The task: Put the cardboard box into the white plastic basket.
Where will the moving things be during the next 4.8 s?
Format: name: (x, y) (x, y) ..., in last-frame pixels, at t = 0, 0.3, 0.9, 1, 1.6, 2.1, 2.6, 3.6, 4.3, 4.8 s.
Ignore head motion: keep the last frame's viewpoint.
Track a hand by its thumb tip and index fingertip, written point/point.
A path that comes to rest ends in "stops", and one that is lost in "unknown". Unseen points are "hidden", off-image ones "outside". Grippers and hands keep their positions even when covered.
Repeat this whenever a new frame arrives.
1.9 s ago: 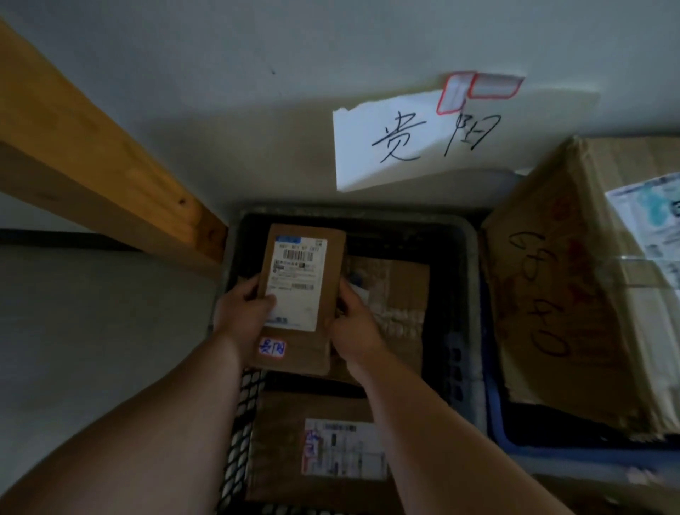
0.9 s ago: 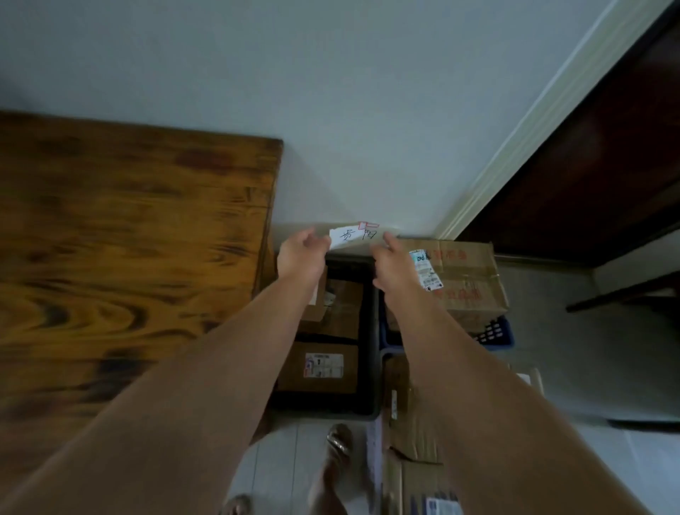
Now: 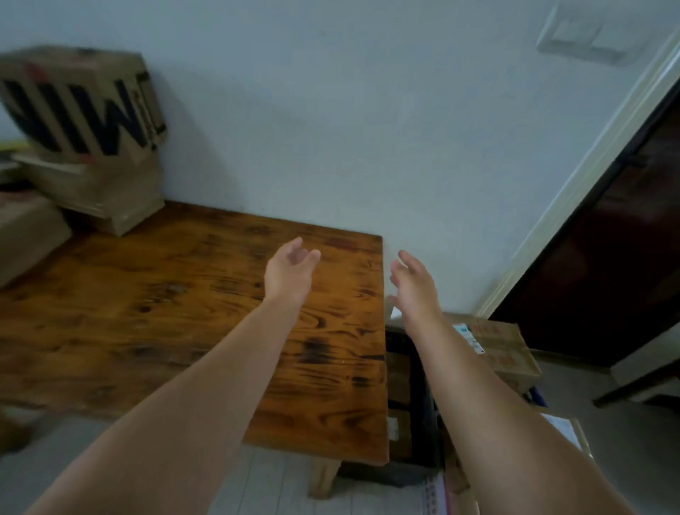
cardboard box with red dots: (23, 236) (23, 236) (23, 236) (23, 236) (23, 236) (15, 248) (17, 247) outside outside outside
left hand: (314, 249)/(299, 235) (161, 217)/(146, 203) outside outside outside outside outside outside outside outside
right hand: (394, 261)/(399, 249) (257, 214)/(269, 203) outside/(8, 197) outside/(4, 199) outside/(33, 216) outside/(17, 244) outside/(5, 238) outside outside outside

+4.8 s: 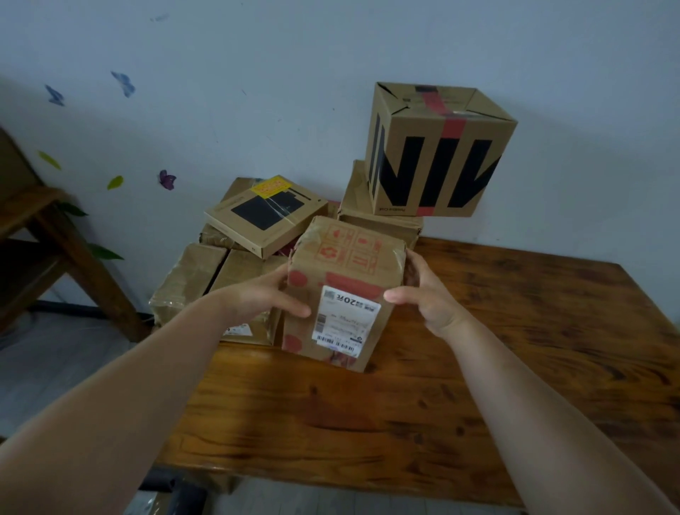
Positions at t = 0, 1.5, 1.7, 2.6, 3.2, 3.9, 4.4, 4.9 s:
cardboard box with red dots: (342, 294) (330, 244) (357, 238) (634, 353) outside outside outside outside
left hand: (309, 318)/(320, 271) (279, 246)/(274, 247) (315, 263)/(306, 254) (597, 376)/(545, 316) outside outside outside outside
right hand: (381, 298)/(386, 247) (433, 249)/(422, 248) (390, 271)/(416, 265) (655, 385)/(651, 349) outside outside outside outside

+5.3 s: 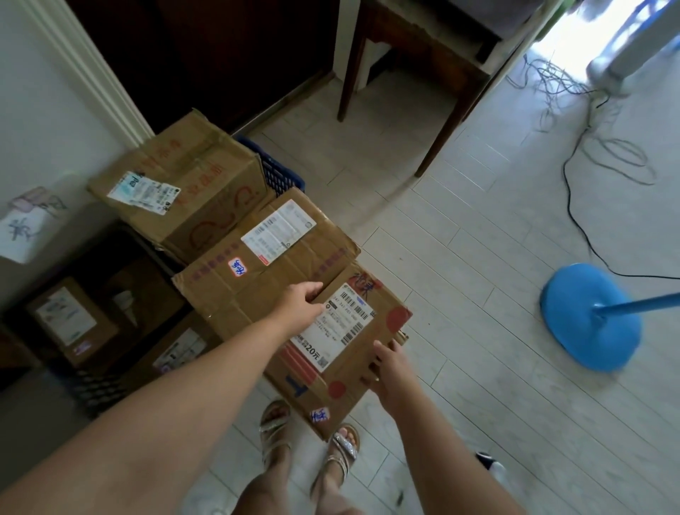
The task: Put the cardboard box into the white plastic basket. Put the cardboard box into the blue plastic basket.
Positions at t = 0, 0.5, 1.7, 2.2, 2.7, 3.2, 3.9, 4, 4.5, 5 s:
left hand: (322, 306)/(319, 281) (301, 293)/(295, 258) unknown
right hand: (373, 344)/(368, 338) (383, 312)/(406, 293) unknown

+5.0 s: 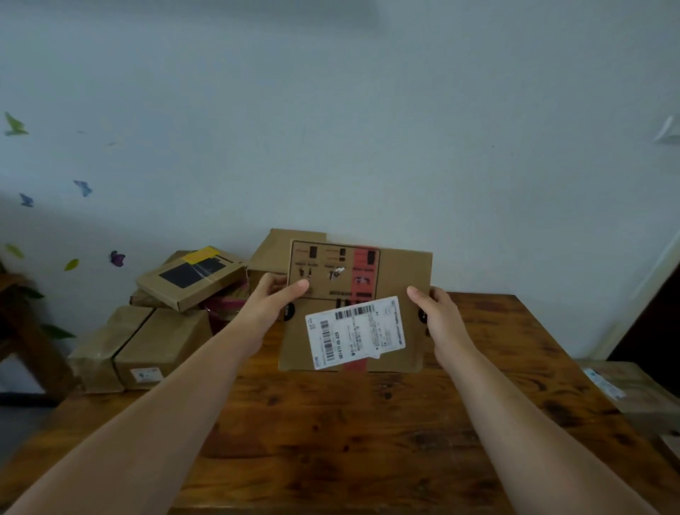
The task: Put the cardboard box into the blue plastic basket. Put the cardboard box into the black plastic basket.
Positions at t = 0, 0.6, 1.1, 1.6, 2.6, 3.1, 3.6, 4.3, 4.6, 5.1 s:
cardboard box with black lettering and red tape: (356, 306) (341, 299) (437, 305) outside outside (646, 342) (631, 357) (638, 364) stops
left hand: (310, 283)/(298, 282) (285, 280)/(284, 288) (390, 285)/(382, 277) (637, 327)/(606, 314) (651, 312)/(640, 314) (624, 337)/(621, 337) (615, 352)/(606, 354) (633, 329)/(608, 330) (652, 302)/(626, 301) (652, 289)/(618, 281)
right hand: (406, 286)/(409, 288) (385, 304)/(386, 297) (500, 332)/(503, 323) outside outside outside (668, 364)/(669, 366) outside outside outside

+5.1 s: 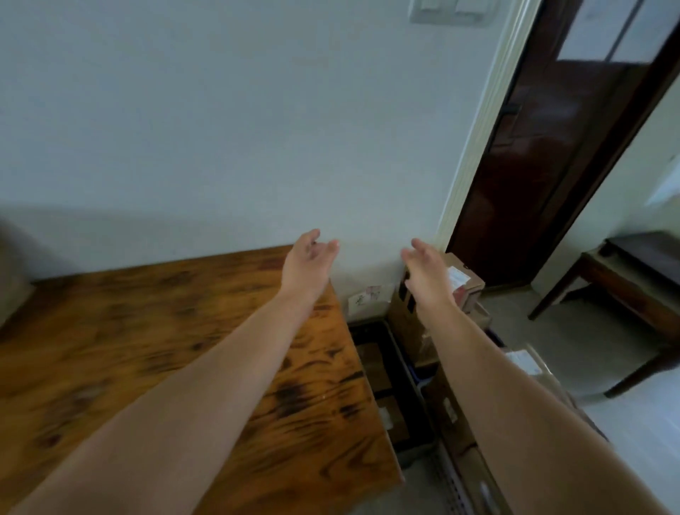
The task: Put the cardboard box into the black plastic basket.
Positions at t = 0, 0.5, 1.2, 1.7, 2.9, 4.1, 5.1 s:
plain cardboard box with handwritten characters: (11, 281) (11, 281) (11, 281) outside outside outside (307, 366)
left hand: (335, 238)/(318, 228) outside outside outside outside outside (159, 427)/(169, 406)
right hand: (404, 250)/(411, 239) (151, 273)/(168, 251) outside outside outside outside (314, 428)/(318, 401)

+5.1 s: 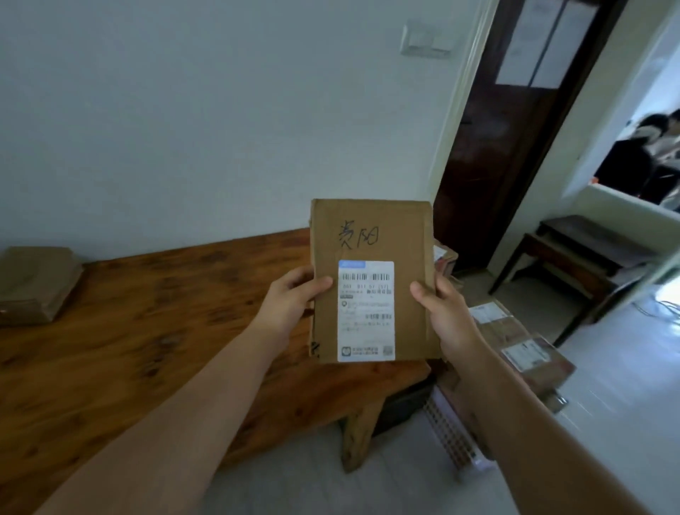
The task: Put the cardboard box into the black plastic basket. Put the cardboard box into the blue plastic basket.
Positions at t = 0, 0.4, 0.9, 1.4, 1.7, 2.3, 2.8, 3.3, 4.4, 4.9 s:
plain cardboard box with handwritten characters: (373, 280) (429, 242) (423, 234) (396, 291) (380, 312) (368, 321) (366, 329) (369, 330) (369, 330) hidden
left hand: (330, 277)/(331, 269) (402, 234)/(402, 230) (403, 226)/(406, 225) (376, 284)/(371, 289) (361, 308)/(362, 309) (354, 317)/(351, 320) (352, 327)/(352, 332) (366, 297)/(358, 301) (322, 214)/(304, 209) (61, 289)/(23, 285)
right hand: (409, 281)/(411, 265) (456, 245)/(456, 233) (445, 233)/(441, 226) (411, 282)/(408, 276) (393, 304)/(392, 301) (381, 313)/(381, 311) (378, 320)/(380, 321) (393, 294)/(395, 291) (372, 202)/(370, 192) (186, 251)/(189, 232)

